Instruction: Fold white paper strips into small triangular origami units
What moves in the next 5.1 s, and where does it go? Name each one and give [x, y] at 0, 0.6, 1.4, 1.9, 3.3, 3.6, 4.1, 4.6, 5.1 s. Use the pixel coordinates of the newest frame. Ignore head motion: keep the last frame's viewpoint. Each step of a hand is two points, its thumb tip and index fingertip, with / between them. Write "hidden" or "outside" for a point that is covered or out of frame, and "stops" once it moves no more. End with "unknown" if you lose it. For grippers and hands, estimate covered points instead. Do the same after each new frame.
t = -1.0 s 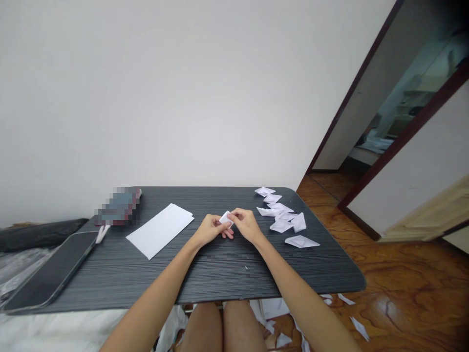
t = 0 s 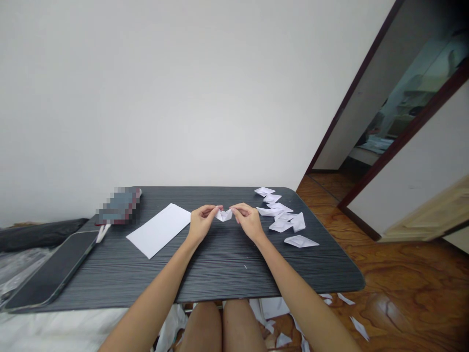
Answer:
small white origami paper boat: [224, 215] [228, 217] [227, 218] [228, 214] [226, 221] [227, 221] [228, 218] [229, 219] [255, 224]
left hand: [219, 209]/[222, 210] [221, 218]/[225, 218] [223, 223]/[226, 218] [223, 218]/[225, 216] [227, 221]/[227, 225] [225, 218]/[229, 218] [217, 216]/[220, 215] [218, 217]/[220, 218] [222, 221]/[226, 220]
right hand: [233, 209]/[229, 211] [238, 212]/[231, 211] [233, 224]/[229, 221] [233, 217]/[233, 217] [228, 222]/[227, 224] [233, 218]/[227, 222] [238, 217]/[233, 221] [237, 219]/[231, 221] [269, 227]/[259, 219]

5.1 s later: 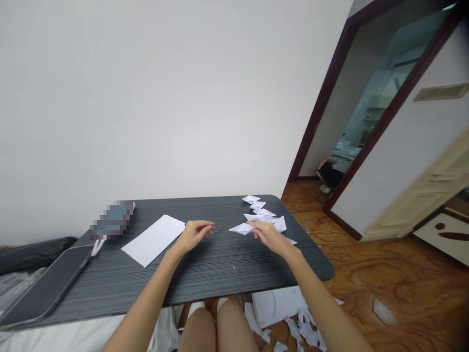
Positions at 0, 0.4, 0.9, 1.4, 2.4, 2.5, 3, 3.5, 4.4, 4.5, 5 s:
small white origami paper boat: [243, 229] [260, 237] [265, 237] [271, 237] stops
white paper strip: [153, 240] [153, 240] [154, 233] [158, 232] [213, 213] [214, 213] [212, 221] stops
left hand: [212, 227]/[216, 226] [189, 238]/[190, 226] [169, 242]/[165, 240] [168, 237]/[164, 243] [194, 200]/[212, 209] [200, 201]/[211, 207] [207, 216]/[209, 203] [210, 210]/[209, 204] [209, 209]/[213, 211] stops
right hand: [253, 230]/[245, 224] [274, 241]/[259, 227] [259, 245]/[251, 240] [244, 236]/[235, 231] [226, 209]/[219, 205] [227, 210]/[218, 205] [222, 214]/[216, 203] [220, 210]/[222, 210] stops

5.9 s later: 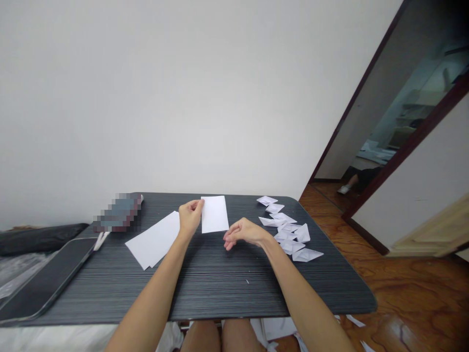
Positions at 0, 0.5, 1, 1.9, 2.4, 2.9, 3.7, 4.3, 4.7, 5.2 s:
white paper strip: [214, 214] [228, 213] [230, 218] [232, 212] [232, 221] [230, 221] [236, 225] [231, 225] [231, 230] [238, 221]
left hand: [204, 201]/[206, 204] [221, 212]/[222, 216] [217, 214]/[221, 213] [227, 217]/[230, 219] [225, 213]/[227, 209] [223, 212]/[225, 211] [228, 219]/[227, 218] [226, 215]/[227, 215] [228, 218]/[229, 222] [235, 226]/[232, 231]
right hand: [227, 240]/[225, 240] [235, 214]/[233, 218] [240, 213]/[237, 212] [240, 207]/[237, 206] [235, 212]/[236, 208] [237, 212]/[237, 210] [236, 213]/[240, 214] [236, 214]/[234, 206] [233, 216]/[231, 219] [242, 207]/[239, 209]

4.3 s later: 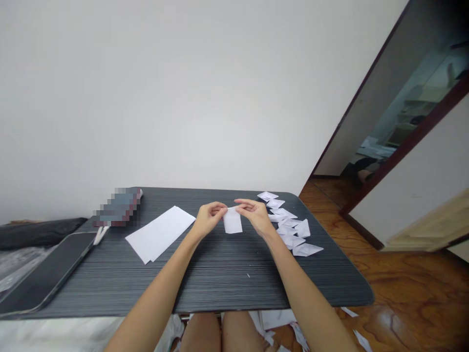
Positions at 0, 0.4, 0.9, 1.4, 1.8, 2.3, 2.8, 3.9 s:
left hand: [227, 210]/[229, 210] [230, 213]/[231, 217] [237, 221]/[234, 226] [229, 212]/[228, 213] [229, 211]/[229, 207] [229, 210]/[231, 212] [224, 205]/[229, 207] [227, 209]/[227, 211]
right hand: [238, 209]/[235, 201] [234, 211]/[232, 214] [244, 203]/[241, 205] [238, 206]/[235, 208] [233, 210]/[229, 205] [235, 211]/[234, 211] [236, 210]/[233, 205] [236, 209]/[230, 206]

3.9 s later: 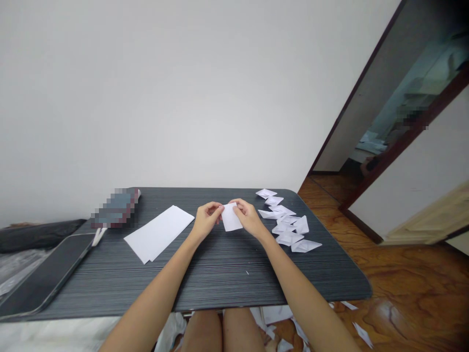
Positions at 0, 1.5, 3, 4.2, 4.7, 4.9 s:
white paper strip: [232, 217] [234, 213] [234, 215] [232, 218] [231, 210] [229, 207]
left hand: [224, 207]/[224, 210] [224, 209]/[226, 212] [227, 213]/[230, 210] [227, 214]/[228, 219] [222, 206]/[223, 205] [221, 206]/[222, 206]
right hand: [233, 208]/[227, 205] [233, 210]/[228, 206] [233, 216]/[227, 217] [232, 216]/[234, 206] [236, 207]/[233, 207] [233, 210]/[227, 207]

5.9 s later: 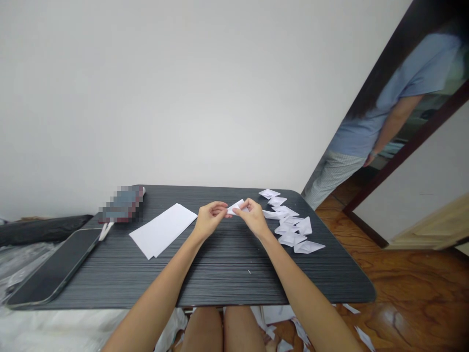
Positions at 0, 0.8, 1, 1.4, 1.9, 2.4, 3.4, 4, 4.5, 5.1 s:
white paper strip: [235, 207] [237, 211] [237, 212] [236, 213] [235, 208] [227, 205] [231, 204] [232, 207] [227, 217] [229, 218]
left hand: [229, 211]/[228, 207] [231, 214]/[231, 216] [233, 215]/[230, 222] [233, 216]/[229, 223] [221, 205]/[222, 194] [230, 215]/[233, 219] [231, 213]/[231, 210] [224, 212]/[230, 211] [219, 223]/[229, 220] [226, 225]/[228, 225]
right hand: [234, 209]/[241, 208] [235, 218]/[234, 217] [235, 219]/[234, 221] [233, 221]/[235, 224] [237, 216]/[237, 204] [234, 213]/[231, 205] [229, 221]/[234, 210] [238, 209]/[234, 206] [233, 224]/[231, 226] [229, 226]/[226, 221]

